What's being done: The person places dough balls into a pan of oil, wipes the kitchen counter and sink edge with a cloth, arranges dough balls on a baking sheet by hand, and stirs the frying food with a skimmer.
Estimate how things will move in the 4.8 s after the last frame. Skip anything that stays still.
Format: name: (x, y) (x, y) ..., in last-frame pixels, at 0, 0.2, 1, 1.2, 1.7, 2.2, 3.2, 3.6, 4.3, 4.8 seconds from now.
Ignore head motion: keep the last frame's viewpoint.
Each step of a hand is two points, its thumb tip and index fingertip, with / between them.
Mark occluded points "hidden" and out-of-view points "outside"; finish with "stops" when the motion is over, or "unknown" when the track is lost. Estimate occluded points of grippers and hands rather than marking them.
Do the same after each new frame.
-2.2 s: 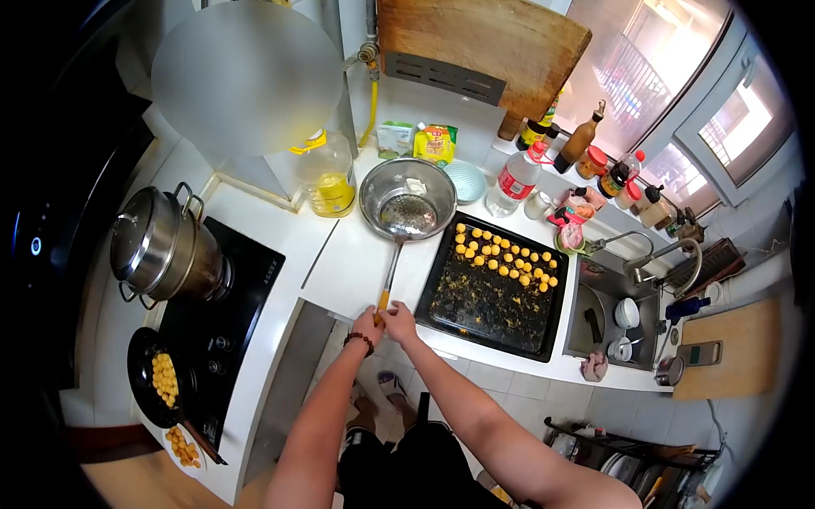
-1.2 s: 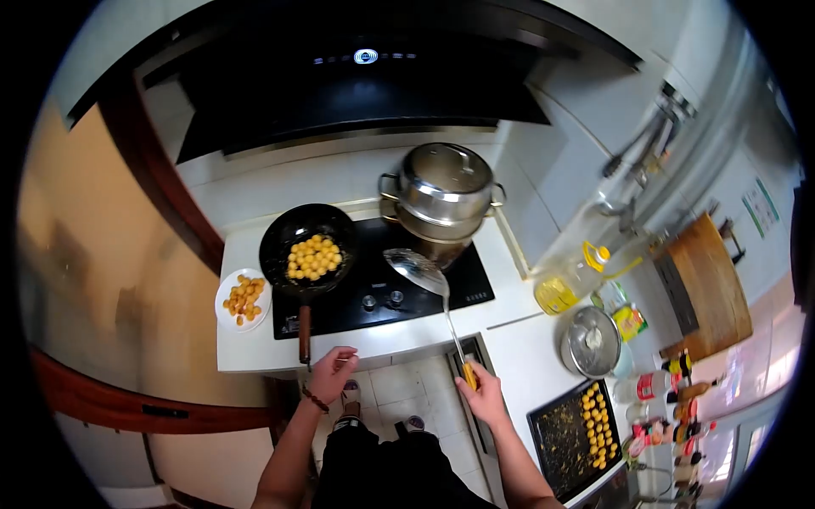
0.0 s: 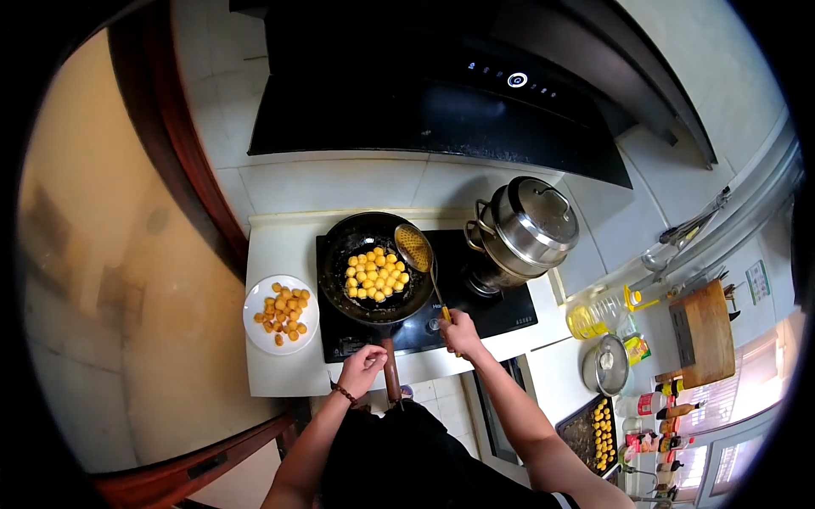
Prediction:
metal skimmer with yellow handle: (432, 272) (416, 284) (407, 245) (390, 246) (414, 252) (411, 256) (407, 251) (413, 252) (415, 287) (413, 251)
right hand: (439, 318)/(439, 321) (417, 325)/(415, 324) (434, 285)/(434, 274) (430, 280)/(428, 269) (468, 289)/(460, 271) (455, 289)/(453, 284) (439, 283)/(438, 281) (452, 293)/(451, 293) (468, 322)/(465, 320) (457, 287)/(451, 272)

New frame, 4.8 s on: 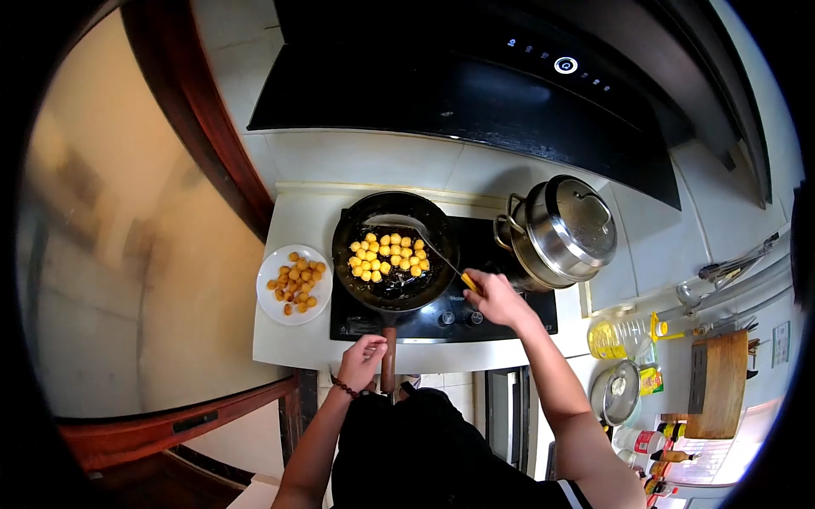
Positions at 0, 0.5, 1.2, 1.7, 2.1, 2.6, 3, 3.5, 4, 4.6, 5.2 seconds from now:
metal skimmer with yellow handle: (428, 243) (384, 233) (423, 224) (430, 251) (456, 268) (482, 266) (486, 271) (508, 275) (514, 276) stops
left hand: (384, 343)/(384, 338) (378, 346)/(376, 340) (383, 343)/(382, 338) (387, 342)/(386, 336) (442, 352)/(440, 344) (456, 324)/(443, 312) (453, 321)/(446, 310) (457, 322)/(453, 313) stops
right hand: (468, 289)/(466, 272) (454, 253)/(440, 234) (480, 259)/(472, 241) (467, 297)/(466, 276) (468, 331)/(469, 315) (495, 329)/(490, 313) (499, 323)/(494, 306) (507, 321)/(501, 307) stops

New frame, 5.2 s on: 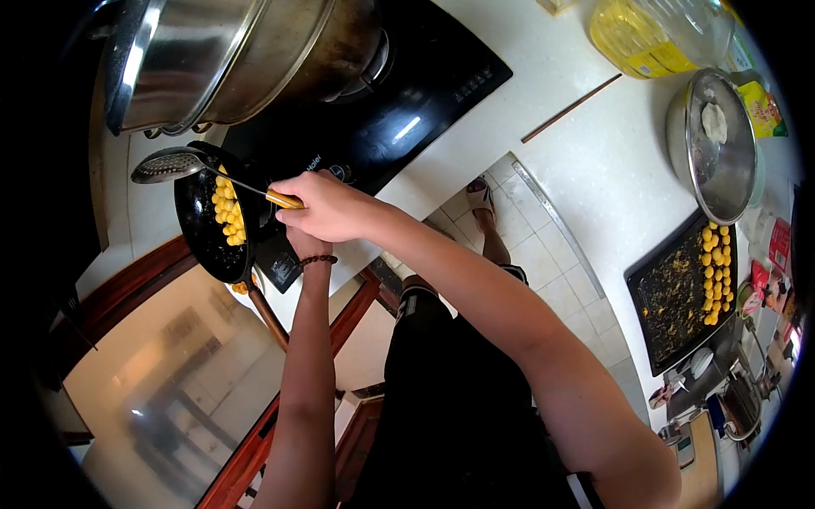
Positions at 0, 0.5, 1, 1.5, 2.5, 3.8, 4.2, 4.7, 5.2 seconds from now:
metal skimmer with yellow handle: (214, 171) (218, 169) (215, 174) (181, 207) (213, 226) (181, 245) (185, 237) (185, 229) (191, 230)
black stove knob: hidden hidden hidden (248, 257) (312, 206) stops
left hand: (314, 197)/(304, 193) (317, 201)/(306, 196) (319, 206)/(306, 199) (296, 284)/(285, 272) (320, 203)/(304, 198) (315, 255)/(306, 239) (245, 322)/(240, 309) (239, 330)/(235, 324) (245, 332)/(240, 323)
right hand: (281, 211)/(273, 191) (284, 214)/(277, 193) (285, 220)/(277, 198) (251, 254)/(244, 231) (286, 287)/(276, 259) (260, 295)/(250, 261) (236, 287)/(236, 254) (228, 275)/(228, 250) (231, 272)/(235, 259)

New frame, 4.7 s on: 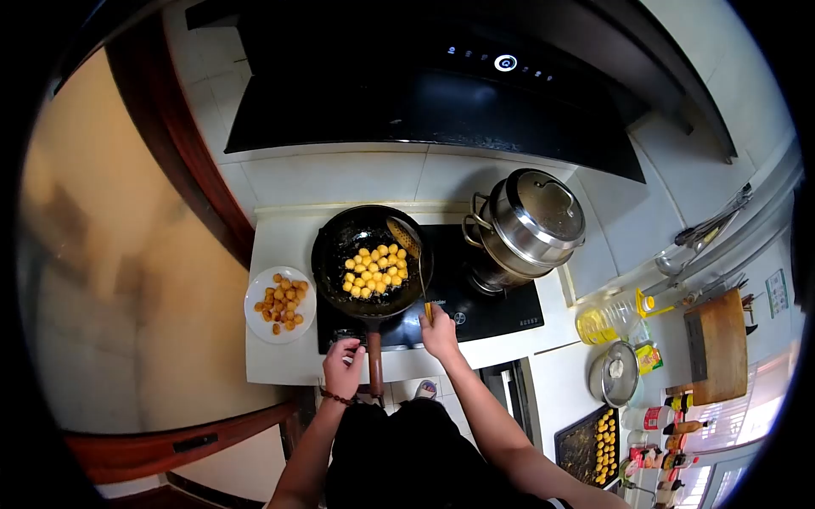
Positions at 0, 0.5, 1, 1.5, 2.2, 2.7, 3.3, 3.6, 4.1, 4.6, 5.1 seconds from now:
metal skimmer with yellow handle: (419, 260) (408, 261) (402, 266) (384, 298) (397, 232) (400, 245) (417, 262) (405, 258) (354, 279) (399, 267) (412, 277)
right hand: (422, 310)/(429, 298) (409, 310)/(410, 306) (414, 319)/(415, 315) (435, 344)/(438, 330) (436, 273)/(436, 259) (441, 280)/(439, 267) (438, 307)/(443, 298) (415, 307)/(413, 307) (374, 330)/(370, 324) (407, 314)/(407, 315) (411, 323)/(412, 316)

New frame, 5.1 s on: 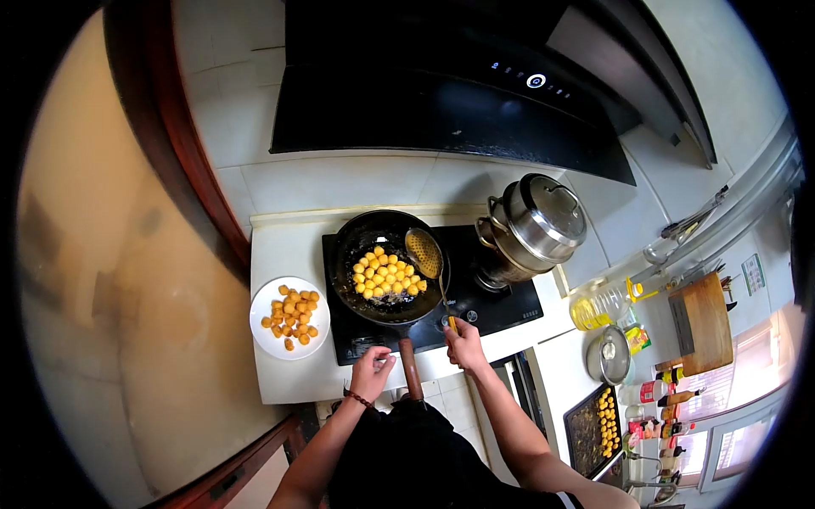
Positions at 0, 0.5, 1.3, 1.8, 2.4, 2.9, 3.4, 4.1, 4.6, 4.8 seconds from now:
metal skimmer with yellow handle: (441, 280) (422, 286) (450, 267) (441, 264) (442, 261) (436, 264) (432, 250) (418, 254) (402, 257) (396, 265)
right hand: (445, 324)/(443, 318) (429, 323)/(424, 321) (458, 304)/(456, 306) (461, 303)/(457, 302) (461, 300)/(461, 303) (455, 299)/(449, 298) (459, 292)/(452, 285) (475, 277)/(462, 260) (461, 281)/(448, 262) (458, 286)/(444, 267)

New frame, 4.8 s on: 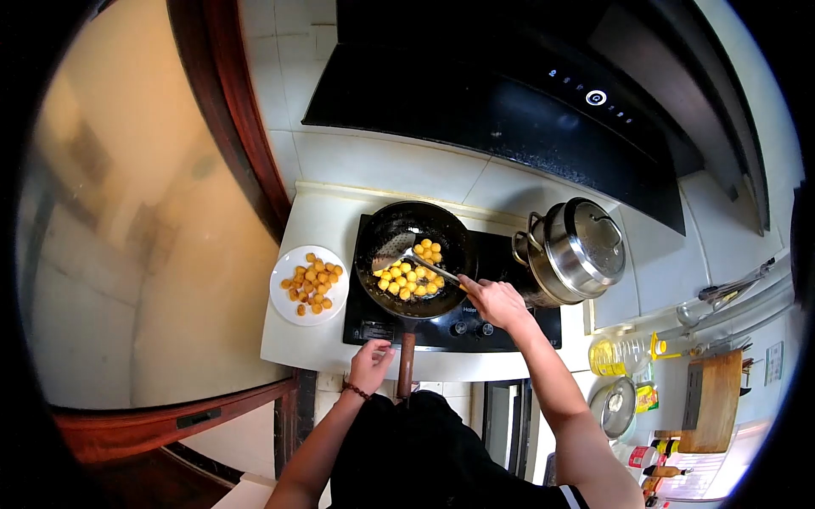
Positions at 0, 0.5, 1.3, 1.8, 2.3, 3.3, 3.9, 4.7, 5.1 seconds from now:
metal skimmer with yellow handle: (418, 258) (460, 262) (440, 296) (463, 255) (463, 289) (441, 280) (460, 299) (605, 430) (604, 427)
left hand: (393, 348)/(388, 342) (383, 347)/(379, 340) (384, 345)/(382, 338) (378, 346)/(375, 338) (384, 350)/(382, 343) (376, 349)/(374, 341) (432, 369)/(434, 358) (560, 456)/(558, 449) (568, 442)/(564, 436)
right hand: (474, 294)/(465, 272) (500, 316)/(499, 292) (477, 346)/(478, 327) (475, 309)/(482, 293) (458, 335)/(463, 323) (467, 342)/(473, 322) (466, 364)/(474, 346) (570, 459)/(576, 458) (572, 446)/(577, 448)

